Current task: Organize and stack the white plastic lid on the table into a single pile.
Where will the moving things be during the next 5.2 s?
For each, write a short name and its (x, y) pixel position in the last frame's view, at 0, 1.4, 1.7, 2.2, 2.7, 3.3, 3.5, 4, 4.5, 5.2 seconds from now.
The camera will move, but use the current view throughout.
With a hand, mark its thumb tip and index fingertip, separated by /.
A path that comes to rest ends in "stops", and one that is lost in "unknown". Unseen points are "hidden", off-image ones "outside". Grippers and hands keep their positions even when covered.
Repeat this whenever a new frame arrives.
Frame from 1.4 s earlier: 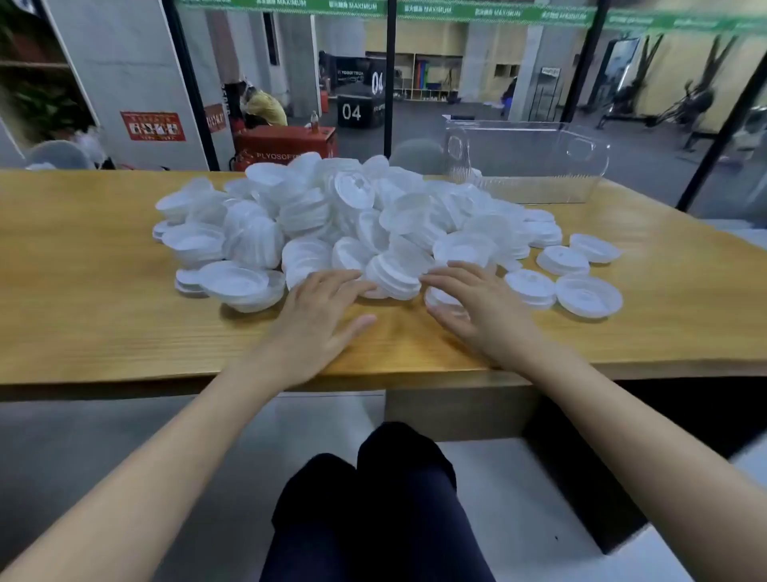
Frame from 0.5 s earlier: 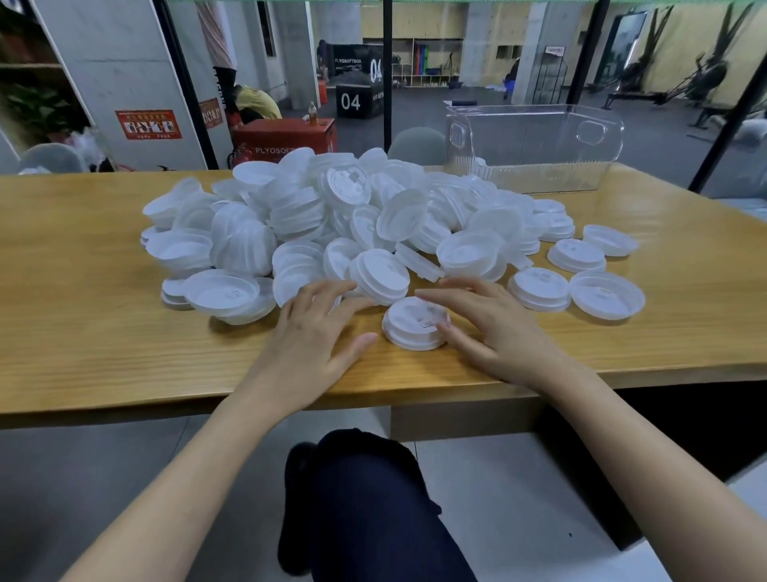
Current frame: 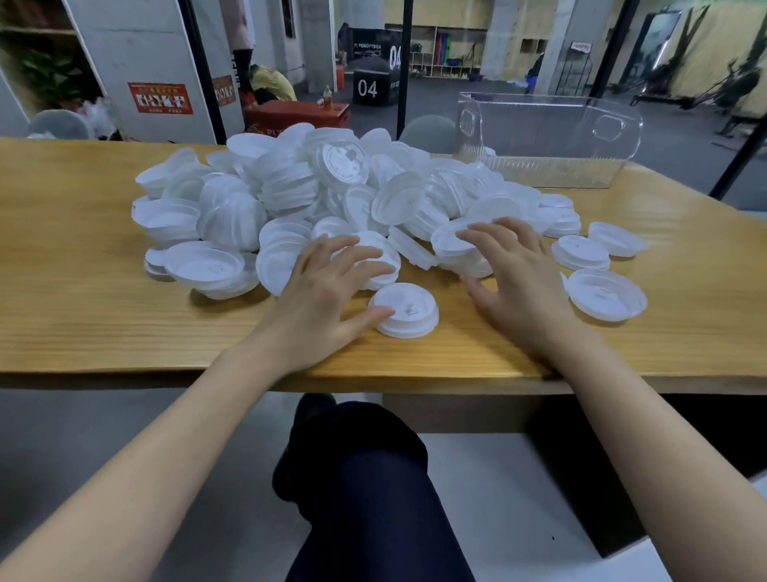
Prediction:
white plastic lid: (405, 310) (381, 323) (395, 318) (455, 319) stops
white plastic lid: (460, 241) (450, 313) (458, 302) (444, 280) (395, 304) (410, 303) (415, 299) (415, 299) (415, 299) hidden
white plastic lid: hidden (463, 246) (463, 246) (463, 246) (463, 246) (463, 246) (463, 246) (465, 249) (454, 256) (419, 298)
left hand: (389, 306)/(389, 271) (374, 328)/(376, 310) (377, 328)/(393, 307) (356, 297)/(364, 280) (360, 309)/(366, 282) (395, 309)/(407, 289) (395, 306)/(409, 294) (393, 299)/(414, 290) (394, 305)/(417, 281) (384, 301)/(395, 284)
right hand: (468, 274)/(463, 236) (448, 322)/(440, 277) (451, 321)/(446, 282) (439, 295)/(440, 266) (388, 324)/(382, 294) (440, 303)/(424, 286) (454, 283)/(450, 253) (457, 264)/(466, 240) (460, 272)/(458, 246) (428, 332)/(431, 294)

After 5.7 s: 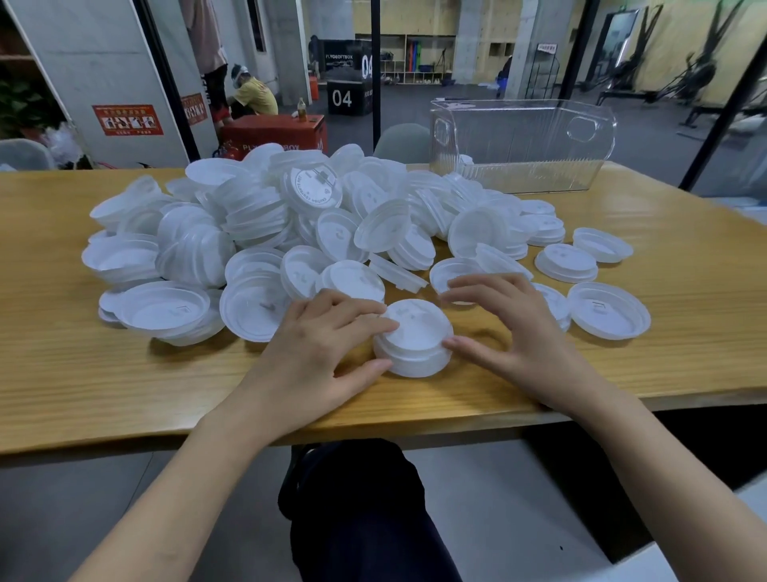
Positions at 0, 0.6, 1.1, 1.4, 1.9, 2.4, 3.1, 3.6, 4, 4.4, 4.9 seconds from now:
white plastic lid: (413, 329) (444, 323) (444, 323) hidden hidden hidden hidden hidden hidden hidden hidden
white plastic lid: (544, 306) (537, 307) (514, 290) (445, 310) (444, 318) (440, 319) (437, 312) (437, 312) (437, 312) hidden hidden
white plastic lid: (503, 263) (503, 263) (503, 263) (503, 263) (503, 263) (503, 263) (501, 262) (479, 280) (486, 282) (442, 299) (434, 310)
left hand: (389, 361)/(394, 327) (427, 350)/(429, 315) (421, 343)/(422, 295) (400, 323)/(403, 284) (405, 330)/(409, 297) (411, 332)/(429, 313) (414, 335)/(428, 312) (414, 339)/(426, 315) (413, 337)/(426, 307) (399, 321)/(398, 283) (405, 332)/(410, 297)
right hand: (443, 336)/(438, 298) (518, 325)/(532, 288) (505, 306)/(509, 275) (443, 333)/(439, 296) (441, 344)/(438, 307) (450, 324)/(444, 292) (518, 259)/(491, 255) (490, 298)/(501, 267) (478, 300)/(488, 262) (443, 324)/(440, 284) (438, 331)/(430, 294)

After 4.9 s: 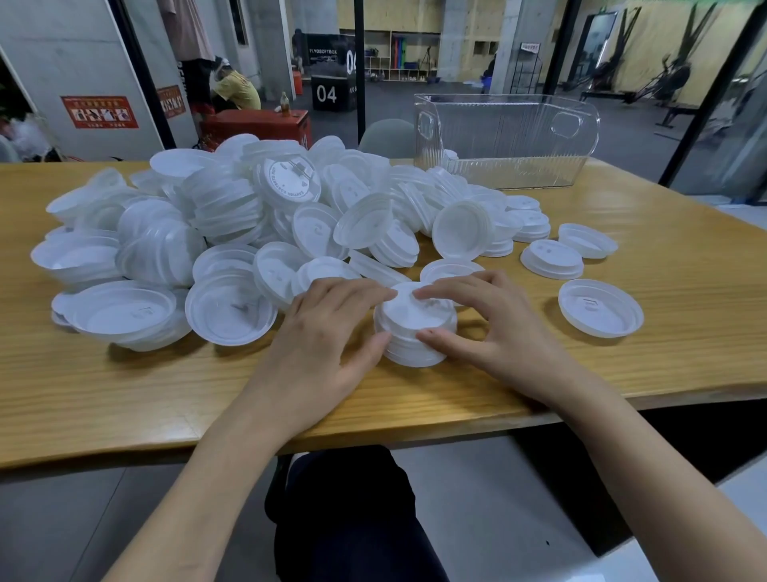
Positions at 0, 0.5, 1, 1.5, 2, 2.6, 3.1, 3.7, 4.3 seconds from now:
white plastic lid: (415, 348) (415, 348) (415, 348) (415, 348) (415, 348) (415, 348) (468, 340) (480, 343) (474, 362)
white plastic lid: (452, 275) (454, 280) (486, 282) (478, 296) (438, 285) (416, 306) (462, 301) (459, 302) (455, 303)
white plastic lid: (395, 245) (395, 245) (395, 245) (395, 245) (395, 245) (395, 245) (395, 245) (394, 247) (379, 333)
left hand: (386, 333)/(391, 295) (391, 334)/(405, 307) (393, 336)/(407, 307) (393, 334)/(398, 290) (371, 315)/(375, 273) (373, 317)/(376, 276) (376, 320)/(379, 283) (371, 272)/(379, 247) (365, 310)/(355, 298)
right hand: (420, 332)/(412, 292) (473, 307)/(469, 297) (511, 275)/(510, 261) (466, 310)/(468, 280) (439, 309)/(433, 270) (414, 333)/(409, 293) (462, 326)/(455, 287) (455, 337)/(453, 290) (455, 339)/(449, 290)

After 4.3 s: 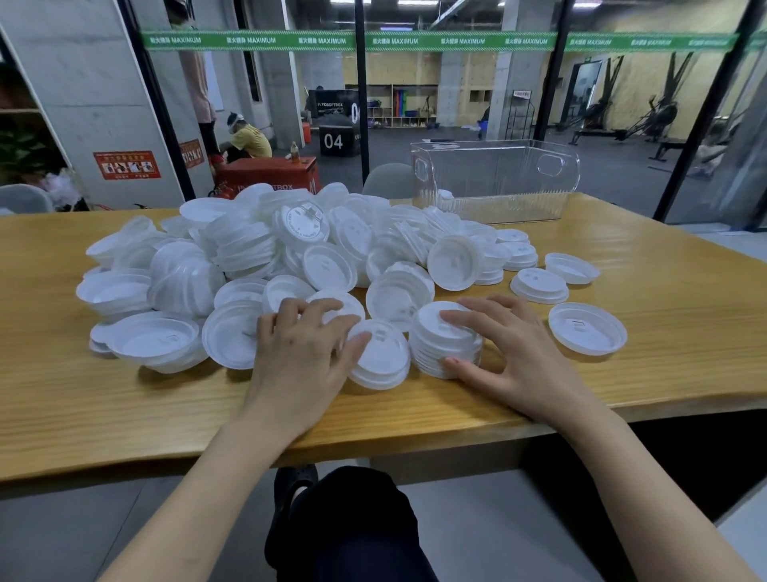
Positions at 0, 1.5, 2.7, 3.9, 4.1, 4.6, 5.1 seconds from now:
white plastic lid: (378, 353) (444, 318) (429, 330) (429, 330) (429, 330) hidden hidden
white plastic lid: (302, 223) (302, 223) (302, 223) (343, 273) (370, 282) (417, 295) (427, 318)
left hand: (365, 332)/(357, 323) (476, 336)/(455, 288) (380, 317)/(362, 284) (351, 296)/(336, 263) (382, 306)/(363, 273) (424, 319)/(414, 284) (432, 340)/(424, 305)
right hand: (446, 357)/(441, 314) (506, 303)/(478, 289) (463, 346)/(441, 318) (463, 348)/(448, 305) (466, 346)/(450, 305) (469, 342)/(461, 295) (468, 346)/(454, 308)

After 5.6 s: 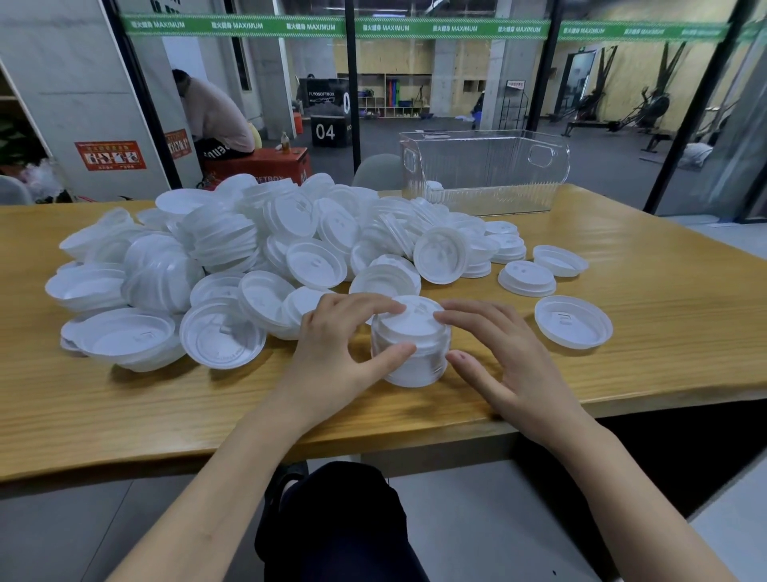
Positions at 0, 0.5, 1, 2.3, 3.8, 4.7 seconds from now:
white plastic lid: (312, 308) (313, 310) (318, 305) (399, 311) (399, 310) hidden
white plastic lid: (268, 299) (268, 299) (268, 299) (268, 299) (327, 298) (396, 299)
left hand: (413, 346)/(407, 306) (336, 310)/(317, 272) (332, 324)/(309, 291) (408, 346)/(394, 294) (337, 320)/(315, 280) (399, 325)/(388, 288)
right hand: (448, 344)/(434, 316) (428, 309)/(417, 285) (426, 320)/(411, 297) (446, 315)/(427, 304) (442, 318)/(426, 304) (452, 313)/(437, 286)

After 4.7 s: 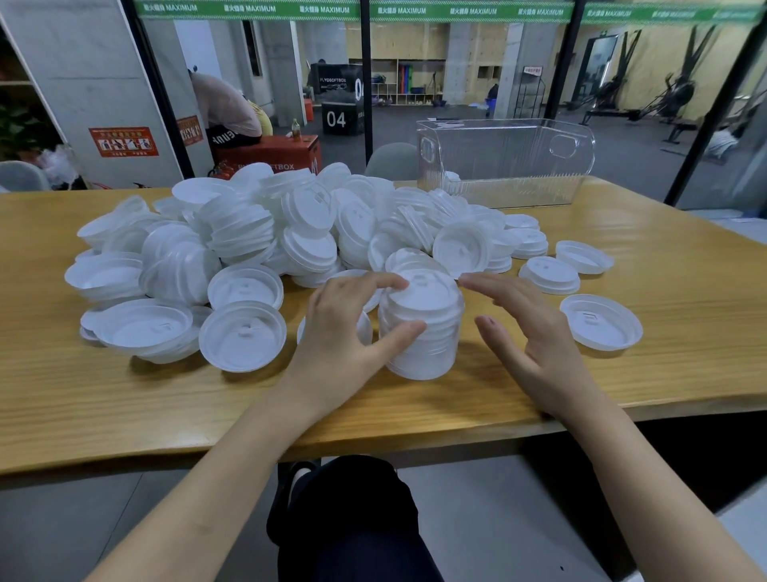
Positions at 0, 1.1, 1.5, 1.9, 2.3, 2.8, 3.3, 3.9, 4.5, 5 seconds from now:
white plastic lid: (333, 332) (336, 334) (335, 332) (348, 283) (418, 290) (368, 270) (353, 277) (355, 278) (420, 292) (409, 298)
left hand: (424, 324)/(411, 284) (368, 362)/(346, 303) (357, 354)/(338, 308) (372, 300)/(354, 264) (441, 319)/(425, 274) (391, 276)/(373, 248) (370, 282)/(354, 253) (377, 286)/(360, 255) (432, 319)/(428, 274) (416, 329)/(408, 286)
right hand: (477, 311)/(460, 282) (467, 320)/(450, 296) (468, 321)/(451, 295) (469, 320)/(452, 293) (480, 307)/(465, 282) (465, 313)/(455, 277) (428, 317)/(430, 285) (428, 329)/(427, 296) (477, 301)/(465, 278) (429, 341)/(434, 280)

